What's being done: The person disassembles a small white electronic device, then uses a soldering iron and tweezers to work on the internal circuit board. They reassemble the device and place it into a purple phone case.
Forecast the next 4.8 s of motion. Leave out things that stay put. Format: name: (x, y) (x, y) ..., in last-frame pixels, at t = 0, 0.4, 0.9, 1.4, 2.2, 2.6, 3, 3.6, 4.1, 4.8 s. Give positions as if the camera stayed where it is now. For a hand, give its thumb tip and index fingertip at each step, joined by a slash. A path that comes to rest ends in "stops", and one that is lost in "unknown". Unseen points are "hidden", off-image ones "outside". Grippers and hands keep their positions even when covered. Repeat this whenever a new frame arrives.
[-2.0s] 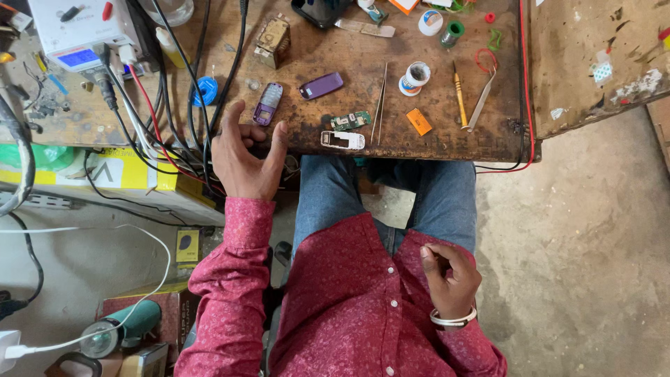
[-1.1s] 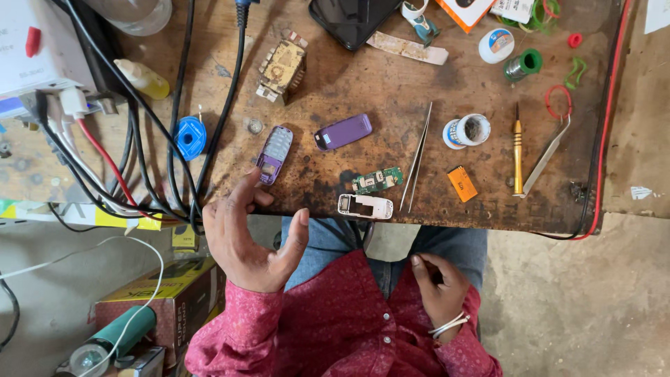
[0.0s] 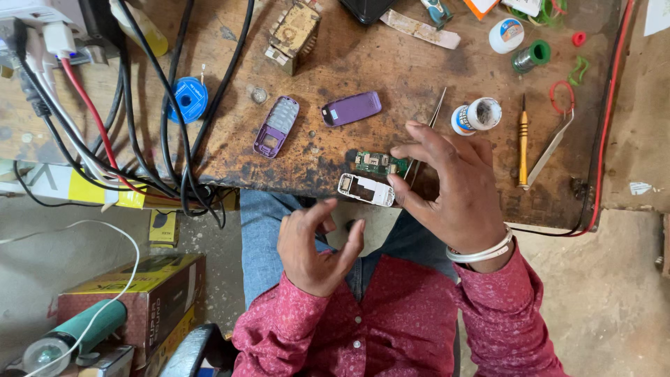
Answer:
white plastic phone frame: (366, 190) (361, 196) (359, 208) (355, 227) (357, 272) (379, 286) (394, 264) (386, 263) (388, 260) (392, 257)
left hand: (360, 221)/(332, 199) (367, 221)/(325, 179) (343, 229)/(354, 211) (339, 252)/(349, 229) (352, 264)/(342, 249) (379, 281)/(377, 253) (184, 201)/(138, 194) outside outside outside
right hand: (391, 177)/(416, 121) (380, 181)/(406, 123) (379, 188)/(397, 130) (371, 276)/(389, 216) (362, 252)/(362, 224) (398, 262)/(394, 249) (412, 235)/(403, 226) (398, 239)/(391, 231) (397, 237)/(391, 229) (402, 233)/(396, 225)

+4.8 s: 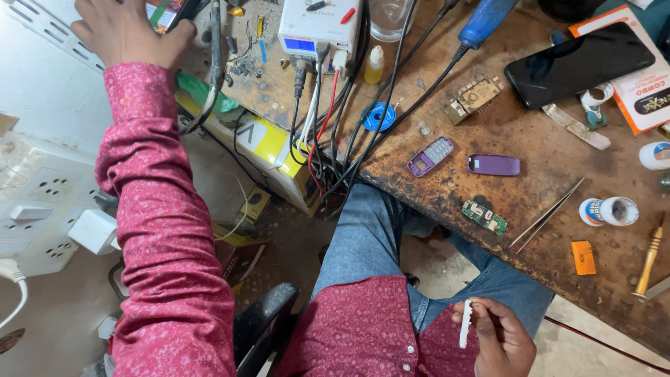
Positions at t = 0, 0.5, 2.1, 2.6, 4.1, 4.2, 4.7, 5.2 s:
white plastic phone frame: (465, 324) (462, 321) (456, 318) (456, 320) (438, 330) (436, 330) (434, 322) (418, 310)
left hand: (178, 37)/outside (152, 62)/(111, 22) unknown
right hand: (480, 308)/(475, 299) (476, 305)/(471, 297) (472, 302)/(467, 296) (472, 303)/(467, 298) (461, 320)/(458, 305) (463, 317)/(458, 301) (456, 297)/(457, 283) outside

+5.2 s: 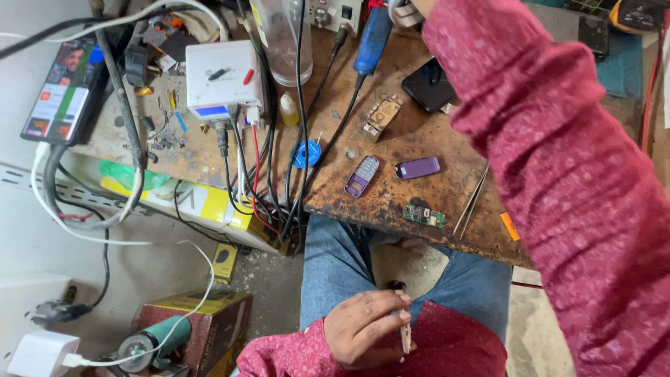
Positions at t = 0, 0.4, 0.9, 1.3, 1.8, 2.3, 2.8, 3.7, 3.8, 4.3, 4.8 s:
white plastic phone frame: (405, 327) (380, 326) (404, 320) (441, 257) (447, 252) (452, 252) (455, 255) (444, 281) (444, 282) (448, 260) (456, 253)
black and grey soldering iron: hidden hidden hidden (556, 259) (528, 259) (508, 255) (512, 235) (489, 272) (488, 272) (537, 260) (517, 254)
left hand: (409, 346)/(403, 313) (401, 335)/(367, 307) (435, 346)/(379, 294) (462, 280)/(429, 234) (467, 268)/(434, 233) (466, 264)/(436, 236) (469, 269)/(440, 236) (457, 317)/(440, 252) (457, 319)/(441, 253) (470, 287)/(430, 233) (472, 274)/(438, 227)
right hand: (438, 12)/outside (457, 80)/(478, 62) (629, 195)/(660, 178) (542, 255)/(567, 241) (499, 249)/(513, 239) (484, 246)/(490, 239) (500, 240)/(503, 228) (463, 284)/(466, 258) (463, 284)/(465, 258) (534, 258)/(540, 236) (488, 243)/(499, 233)

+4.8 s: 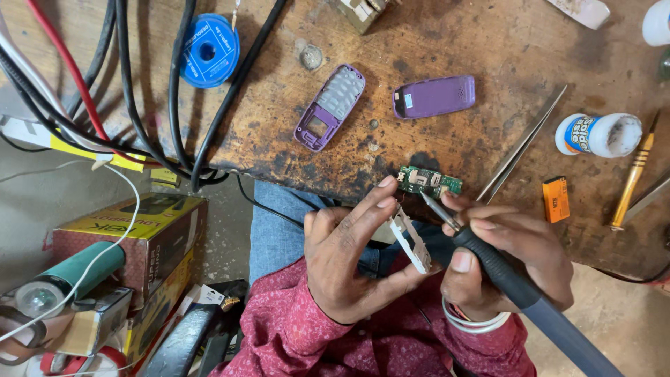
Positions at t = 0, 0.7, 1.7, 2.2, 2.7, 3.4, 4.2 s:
white plastic phone frame: (409, 240) (404, 221) (391, 251) (385, 253) stops
green circuit board: (429, 182) (429, 182) (412, 204) stops
black and grey soldering iron: (511, 281) (490, 272) (494, 280) (479, 287) (469, 283) (468, 284) (464, 281)
left hand: (427, 262)/(385, 201) (413, 236)/(386, 190) (410, 276)/(366, 216) (404, 276)/(366, 230) (402, 273)/(366, 230) stops
right hand: (465, 249)/(489, 220) (451, 251)/(478, 225) (456, 262)/(476, 231) (448, 269)/(458, 242) (433, 265)/(448, 239) stops

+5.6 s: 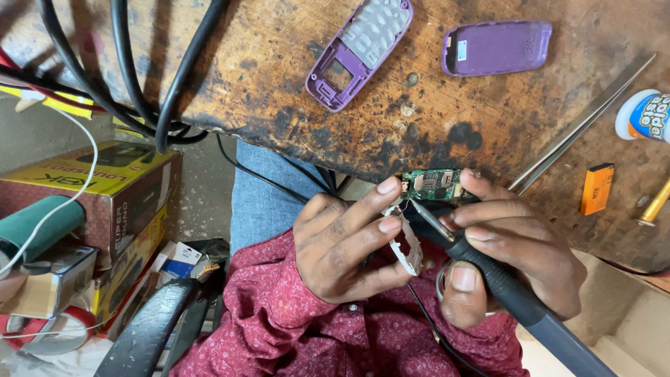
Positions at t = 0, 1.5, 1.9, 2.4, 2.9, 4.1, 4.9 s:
white plastic phone frame: (405, 242) (404, 242) (404, 241) (403, 243) (409, 247) (409, 238) (424, 235)
black and grey soldering iron: (509, 291) (511, 290) (509, 288) (514, 289) (520, 292) (534, 289) (534, 293)
left hand: (416, 259)/(392, 215) (414, 260)/(389, 213) (417, 259)/(389, 214) (414, 262)/(389, 214) (432, 273)/(385, 217) (407, 229)/(403, 202) (399, 223)/(396, 202)
right hand: (471, 268)/(488, 232) (472, 264)/(490, 232) (469, 266)/(489, 232) (477, 268)/(495, 234) (483, 270)/(499, 236) (506, 267)/(523, 234) (506, 268)/(522, 235)

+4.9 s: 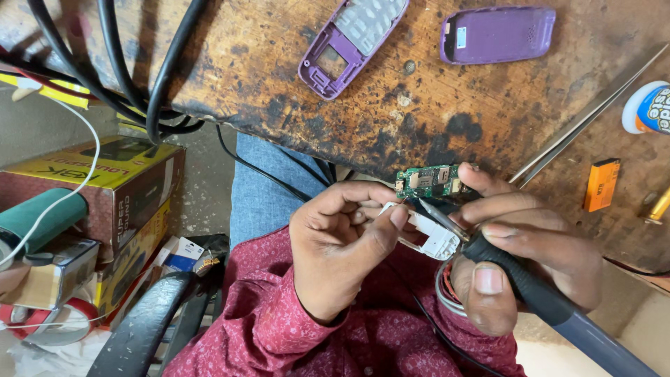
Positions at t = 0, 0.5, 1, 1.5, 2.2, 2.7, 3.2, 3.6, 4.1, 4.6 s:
white plastic phone frame: (421, 230) (422, 225) (421, 226) (420, 225) (419, 223) (411, 223) (412, 225) (406, 228) (404, 237) (414, 233)
black and grey soldering iron: (531, 290) (522, 290) (522, 293) (517, 294) (513, 291) (512, 289) (518, 291) (522, 294) (531, 296) (531, 297)
left hand: (396, 218)/(393, 197) (400, 222)/(392, 201) (398, 223)/(392, 202) (399, 223)/(390, 202) (400, 224)/(391, 203) (404, 223)/(395, 202) (400, 220)/(396, 201) (404, 220)/(398, 203) (404, 225)/(404, 213) (399, 227)/(398, 201)
right hand: (503, 264)/(520, 231) (477, 268)/(499, 231) (466, 276)/(493, 238) (458, 277)/(491, 239) (464, 269)/(488, 236) (463, 270)/(490, 234) (462, 273)/(492, 234) (469, 286)/(491, 239) (477, 285)/(495, 241) (485, 278)/(502, 239)

